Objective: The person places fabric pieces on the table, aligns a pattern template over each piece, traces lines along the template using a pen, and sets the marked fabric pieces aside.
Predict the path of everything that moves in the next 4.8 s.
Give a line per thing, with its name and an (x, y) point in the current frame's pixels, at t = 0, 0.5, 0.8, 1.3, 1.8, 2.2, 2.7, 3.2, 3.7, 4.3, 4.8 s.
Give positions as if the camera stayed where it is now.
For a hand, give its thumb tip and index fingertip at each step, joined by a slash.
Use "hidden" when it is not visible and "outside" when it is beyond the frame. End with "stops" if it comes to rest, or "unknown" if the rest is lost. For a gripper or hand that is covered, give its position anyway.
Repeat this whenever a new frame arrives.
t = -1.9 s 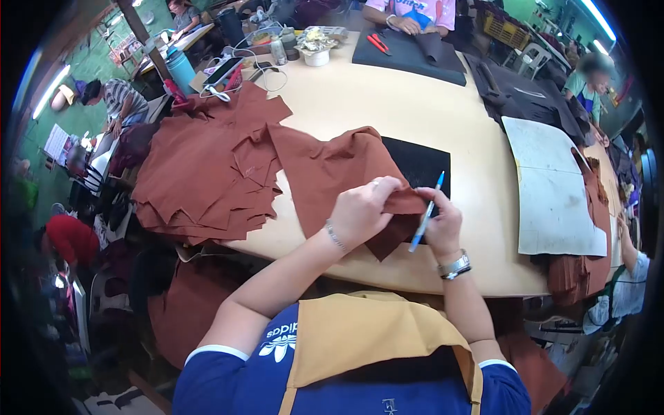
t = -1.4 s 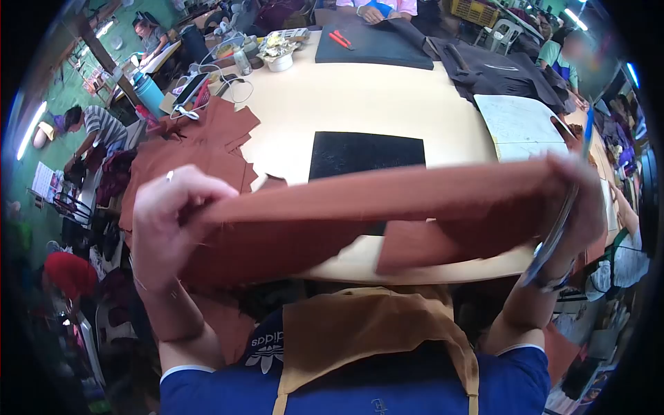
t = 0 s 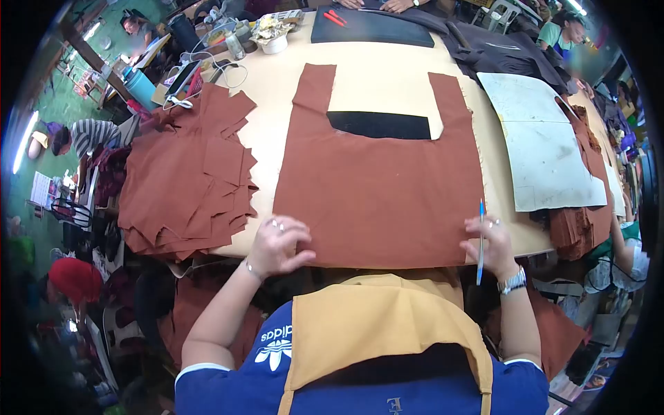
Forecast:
blue ballpoint pen: (480, 243) (358, 149) (358, 149) (363, 146) (355, 148) (356, 148) (357, 147) (355, 148) (350, 147) (369, 150) (355, 153)
left hand: (312, 245)/(304, 236) (348, 155)/(324, 122) unknown
right hand: (463, 240)/(469, 228) (344, 156)/(343, 136) (342, 157)/(340, 136) (346, 154)/(355, 142) (340, 158)/(343, 138) (341, 161)/(341, 138) (340, 164)/(334, 131) (339, 165)/(335, 132) (336, 167)/(336, 136) (352, 169)/(354, 139) (342, 174)/(341, 144)

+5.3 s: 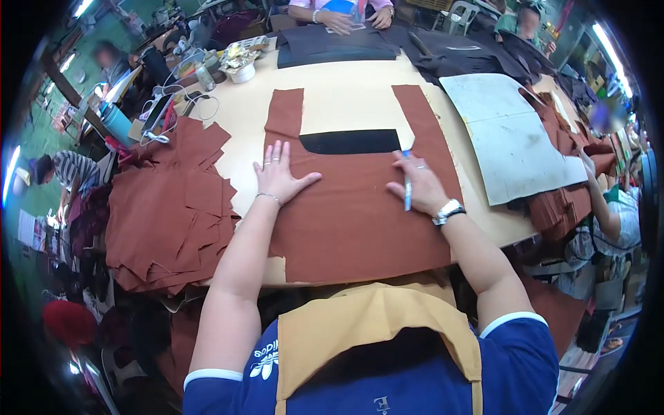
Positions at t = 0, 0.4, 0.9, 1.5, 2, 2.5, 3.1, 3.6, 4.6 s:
blue ballpoint pen: (407, 182) (445, 164) (393, 217) (394, 209) (441, 137) (452, 129) (528, 192) (591, 190) (470, 186)
pale gray pattern template: (506, 140) (506, 140) (506, 140) (506, 140) (506, 140) (506, 140) (501, 138) (544, 122) (371, 202)
left hand: (317, 178)/(282, 144) (280, 161)/(267, 154) (363, 221)/(350, 174) unknown
right hand: (392, 186)/(399, 159) (445, 161)/(444, 158) (383, 216)/(385, 200) (377, 214)/(373, 189) (434, 135)/(441, 132) (445, 122)/(454, 121) (525, 169)/(526, 173) (587, 140)/(588, 131) (449, 182)/(459, 173)

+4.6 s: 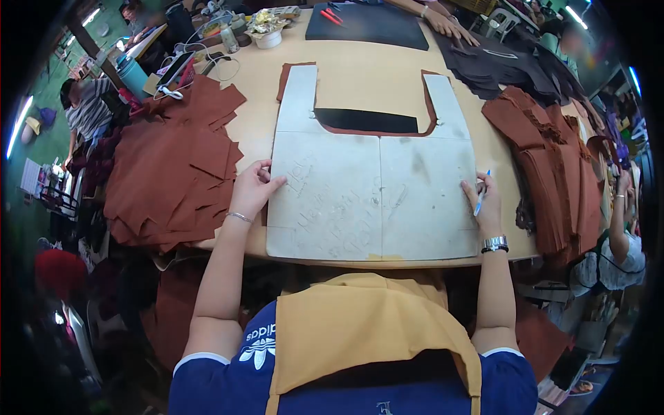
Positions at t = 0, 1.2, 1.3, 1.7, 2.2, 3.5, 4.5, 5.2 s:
blue ballpoint pen: (482, 193) (488, 192) (488, 192) (488, 190) (454, 148) (401, 116) (353, 103) (459, 124)
left hand: (284, 179)/(272, 165) (284, 173)/(272, 157) (285, 174)/(272, 158) (283, 174)/(270, 156) (363, 155)/(359, 128) (342, 158)/(326, 135) stops
right hand: (462, 184)/(474, 177) (468, 183)/(473, 176) (468, 183)/(474, 175) (470, 180)/(474, 174) (437, 136)/(434, 133) (378, 112)/(377, 113) (337, 107)/(338, 108) (442, 122)/(442, 124)

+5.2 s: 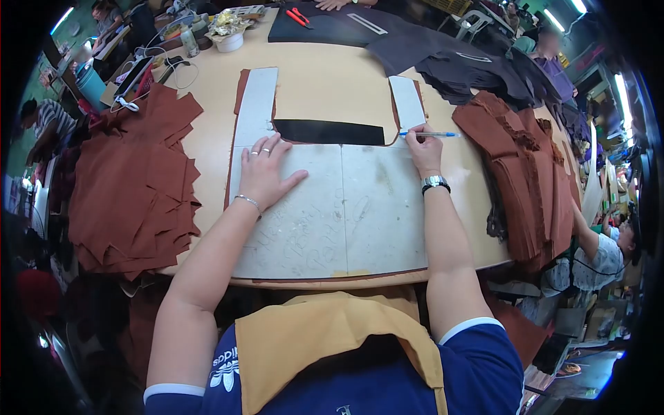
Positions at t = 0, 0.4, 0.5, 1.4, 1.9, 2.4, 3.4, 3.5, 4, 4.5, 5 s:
blue ballpoint pen: (428, 134) (443, 138) (454, 161) (542, 236) (456, 189) (404, 200) (404, 202) (404, 201) (409, 205) (338, 240) (454, 267)
rust-brown fabric piece: hidden hidden hidden (302, 212) (165, 276) (159, 352) (131, 377) stops
pale gray pattern template: (343, 202) (343, 202) (343, 202) (449, 154) (494, 164) (498, 159) stops
rust-brown fabric piece: (124, 187) (124, 187) (124, 187) (124, 187) (124, 187) (124, 187) (124, 187) (124, 187) (114, 181) (225, 216) (296, 236)
left hand: (303, 174)/(286, 146) (302, 175)/(286, 147) (303, 179)/(286, 150) (256, 185)/(233, 168) (123, 210)/(132, 204) (125, 387)/(126, 381) (96, 278)/(86, 275) (102, 262)/(90, 253) (94, 214)/(94, 212) (302, 260)/(291, 244) (233, 307)/(232, 298)
right hand: (410, 132)/(411, 133) (425, 131)/(422, 130) (437, 146)/(436, 144) (538, 210)/(542, 203) (446, 186)/(458, 165) (390, 200)/(394, 178) (392, 201)/(394, 182) (393, 201)/(394, 182) (394, 200)/(395, 185) (324, 245)/(317, 241) (404, 280)/(415, 269)

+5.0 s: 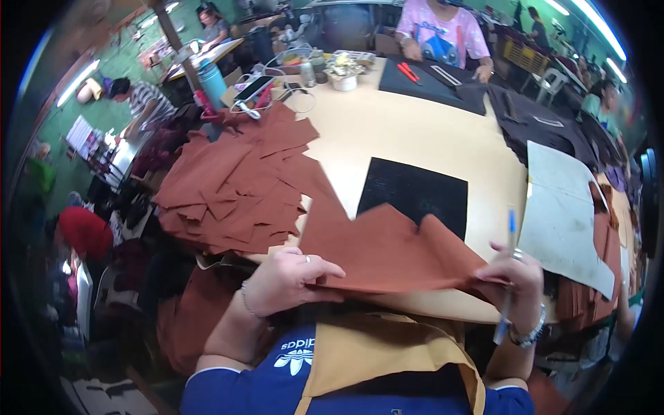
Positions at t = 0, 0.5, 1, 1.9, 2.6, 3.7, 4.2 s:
blue ballpoint pen: (507, 276) (534, 183) (580, 166) (496, 295) (501, 292) (495, 288) (496, 286)
rust-brown fabric piece: (389, 251) (419, 226) (468, 87) (414, 234) stops
left hand: (329, 287)/(333, 277) (343, 156)/(342, 155) (373, 79)/(372, 74) (377, 313)/(372, 294) outside (374, 281)/(370, 275) (373, 283)/(371, 278)
right hand: (471, 283)/(480, 274) (519, 177)/(523, 172) (572, 149)/(569, 136) (477, 293)/(488, 281) (483, 286)/(492, 277) stops

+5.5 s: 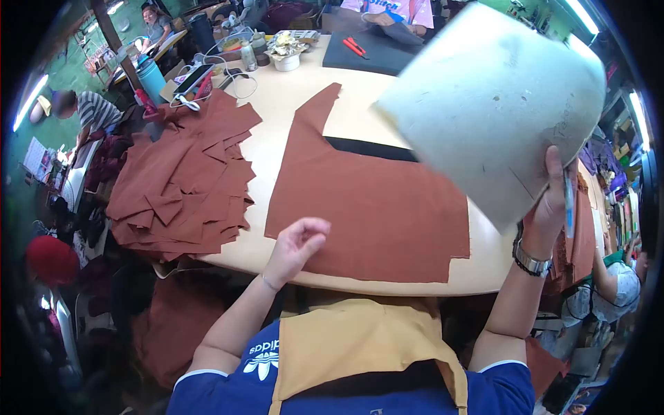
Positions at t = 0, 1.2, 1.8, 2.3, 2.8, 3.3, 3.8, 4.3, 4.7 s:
blue ballpoint pen: (569, 205) (479, 234) (477, 229) (484, 233) (487, 232) (486, 232) (495, 214) (461, 181) (417, 156)
pale gray pattern template: (493, 114) (380, 209) stops
left hand: (321, 238)/(324, 229) (290, 211)/(277, 193) (290, 212)/(276, 192) (281, 206)/(275, 191) (283, 207)/(276, 193) (283, 207)/(275, 193) (338, 177)/(337, 155) (368, 175)/(367, 155) (366, 177)/(366, 157)
right hand: (553, 152)/(556, 130) (459, 231)/(471, 219) (460, 228)/(471, 217) (467, 229)/(472, 220) (467, 229)/(474, 219) (468, 228)/(475, 218) (499, 200)/(481, 199) (449, 172)/(445, 168) (402, 156)/(402, 156)

